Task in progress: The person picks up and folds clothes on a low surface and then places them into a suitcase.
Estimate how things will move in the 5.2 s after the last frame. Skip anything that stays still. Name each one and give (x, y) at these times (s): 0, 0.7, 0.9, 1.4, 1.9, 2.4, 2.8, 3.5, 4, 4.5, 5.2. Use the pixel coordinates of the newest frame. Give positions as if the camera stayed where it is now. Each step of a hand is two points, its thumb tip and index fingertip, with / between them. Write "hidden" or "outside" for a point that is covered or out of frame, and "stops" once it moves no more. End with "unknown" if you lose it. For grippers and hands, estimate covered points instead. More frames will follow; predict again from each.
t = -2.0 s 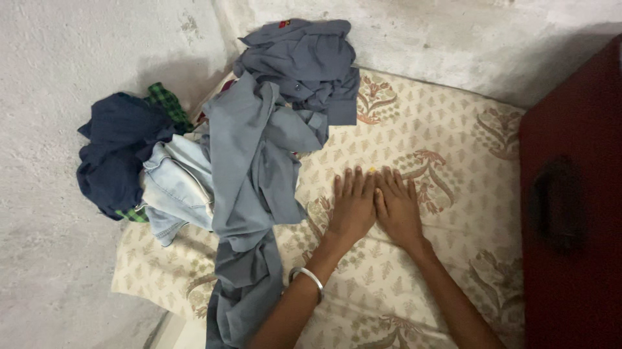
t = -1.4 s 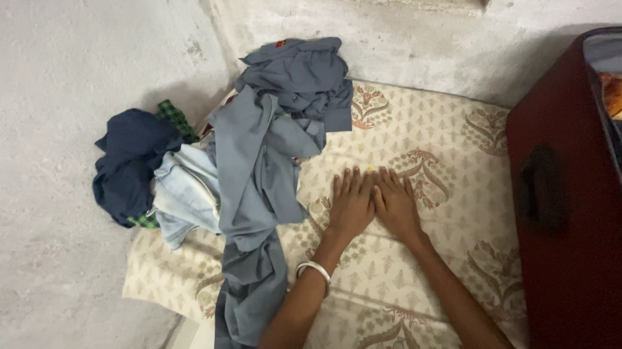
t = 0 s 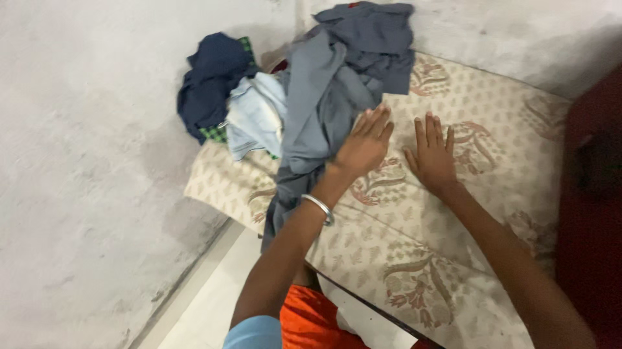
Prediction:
light blue jeans: (256, 114) (258, 110) (260, 111) (262, 114) (289, 110) (442, 154) (448, 154) (473, 159) (477, 162) (483, 157) (472, 154)
grey trousers: (319, 111) (318, 116) (346, 115) (352, 114) (343, 176) (343, 176) (343, 176) (409, 116) (430, 113) (404, 117) (307, 113)
left hand: (384, 141)/(389, 122) (284, 145)/(246, 129) (269, 139)/(240, 129) (282, 144)/(236, 138) (331, 136)/(325, 113) (443, 206)/(463, 190) (429, 194)/(435, 175) (374, 182)/(366, 157) (430, 159)/(413, 123) (387, 116)/(392, 116) (377, 150)/(374, 132)
right hand: (406, 150)/(419, 122) (311, 144)/(316, 139) (380, 131)/(384, 122) (375, 129)/(379, 119) (372, 158)/(378, 142) (429, 182)/(420, 174) (428, 168)/(419, 159) (471, 158)/(465, 149) (478, 160)/(470, 148) (485, 154)/(474, 139) (454, 151)/(430, 135)

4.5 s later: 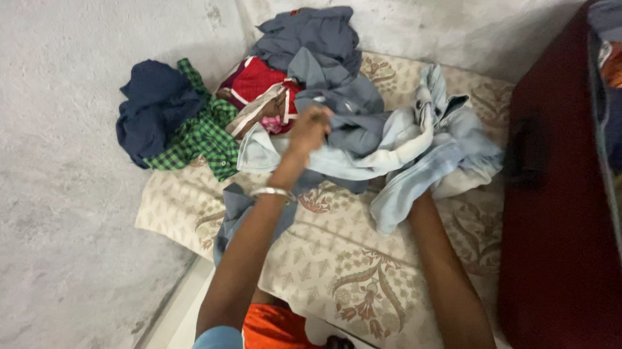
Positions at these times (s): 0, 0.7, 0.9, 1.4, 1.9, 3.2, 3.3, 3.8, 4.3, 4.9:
light blue jeans: (423, 145) (410, 144) (414, 151) (421, 162) (415, 166) (392, 171) (396, 176) (389, 167) (361, 190) (401, 149)
grey trousers: (340, 116) (246, 124) (252, 124) (250, 131) (254, 147) (226, 110) stops
left hand: (324, 118)/(328, 117) (320, 151)/(316, 135) (332, 161)/(336, 146) (302, 153)/(305, 137) (290, 152)/(285, 138) (360, 164)/(345, 137) (361, 183)/(351, 146) (329, 141)/(321, 118) (318, 141)/(316, 139) (316, 145)/(312, 134)
right hand: (421, 143)/(411, 130) (389, 143)/(368, 131) (379, 151)/(366, 140) (441, 149)/(431, 137) (422, 155)/(409, 149) (362, 206)/(367, 195) (356, 209)/(363, 197) (349, 279)/(358, 252) (387, 140)/(388, 125) (468, 95)/(488, 98)

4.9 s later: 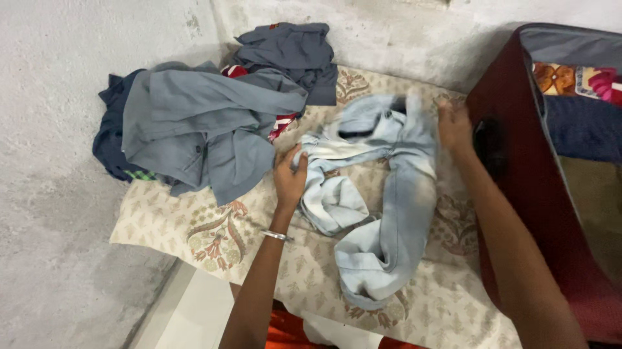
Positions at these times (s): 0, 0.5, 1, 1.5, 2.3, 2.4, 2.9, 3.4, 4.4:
light blue jeans: (384, 155) (400, 174) (405, 187) (401, 154) (383, 110) (381, 117) (382, 121) (384, 122) (399, 135)
left hand: (305, 155)/(299, 145) (320, 163)/(307, 130) (335, 167)/(347, 147) (328, 91)/(326, 100) (364, 101)/(354, 80) (362, 107)/(351, 87) (359, 104)/(355, 96) (362, 106)/(356, 106) (403, 221)/(397, 207)
right hand: (438, 104)/(453, 106) (431, 136)/(425, 136) (423, 136)/(418, 135) (454, 123)/(459, 122) (416, 103)/(440, 86) (413, 112)/(436, 96) (412, 114)/(433, 98) (424, 111)/(431, 106) (445, 147)/(455, 143)

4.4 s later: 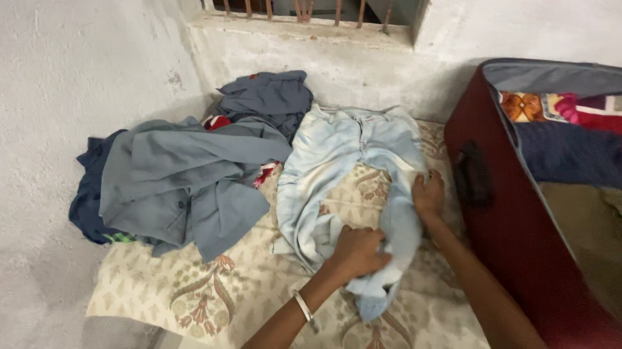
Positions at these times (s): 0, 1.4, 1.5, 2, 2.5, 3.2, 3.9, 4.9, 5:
light blue jeans: (374, 170) (390, 183) (392, 187) (386, 190) (376, 201) (379, 236) (362, 225) (359, 225) (355, 226)
left hand: (387, 256)/(379, 242) (389, 296)/(418, 283) (390, 287)/(417, 271) (391, 244)/(401, 243) (388, 288)/(367, 262) outside (287, 256)/(284, 238) (277, 270)/(293, 275) (288, 269)/(292, 268)
right hand: (420, 175)/(429, 169) (431, 243)/(452, 211) (423, 256)/(447, 239) (438, 293)/(429, 276) (440, 307)/(422, 296) outside (311, 296)/(321, 252) (300, 316)/(297, 304) (301, 321)/(297, 303)

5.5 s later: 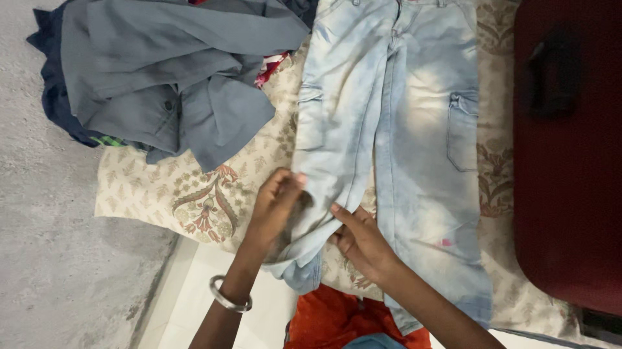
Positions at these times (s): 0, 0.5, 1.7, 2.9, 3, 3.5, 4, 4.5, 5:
light blue jeans: (389, 131) (385, 120) (374, 99) (402, 117) (422, 121) (432, 147) (435, 160) (443, 188) (432, 173)
left hand: (302, 176)/(304, 182) (280, 206)/(276, 189) (279, 207)/(255, 185) (359, 271)/(379, 233) (384, 272)/(404, 235) (442, 282)/(462, 258) (462, 324)/(480, 306) outside (370, 118)/(375, 111)
right hand: (336, 208)/(330, 206) (301, 253)/(285, 245) (276, 77)/(295, 44) (438, 7)/outside (477, 7)/outside (470, 63)/(493, 48) (468, 53)/(488, 49) (463, 88)/(489, 73) (447, 82)/(447, 83)

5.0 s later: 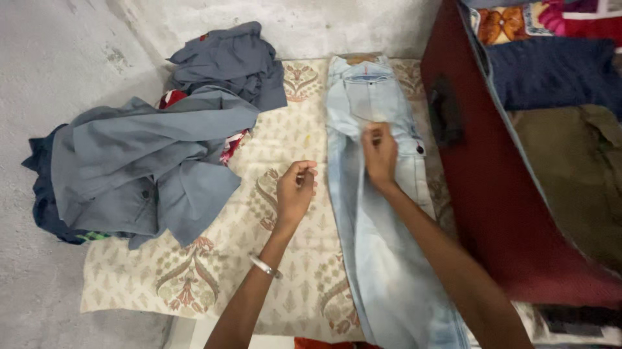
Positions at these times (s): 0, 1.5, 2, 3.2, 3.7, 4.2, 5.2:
light blue jeans: (379, 204) (366, 172) (377, 200) (381, 217) (372, 211) (379, 210) (382, 220)
left hand: (312, 171)/(315, 164) (294, 130)/(279, 106) (335, 155)/(324, 155) (356, 209)/(338, 209) (349, 242)/(337, 252) outside (349, 348)/(382, 318)
right hand: (366, 130)/(368, 130) (337, 252)/(329, 215) (358, 327)/(349, 310) outside outside outside/(447, 342) outside/(486, 336)

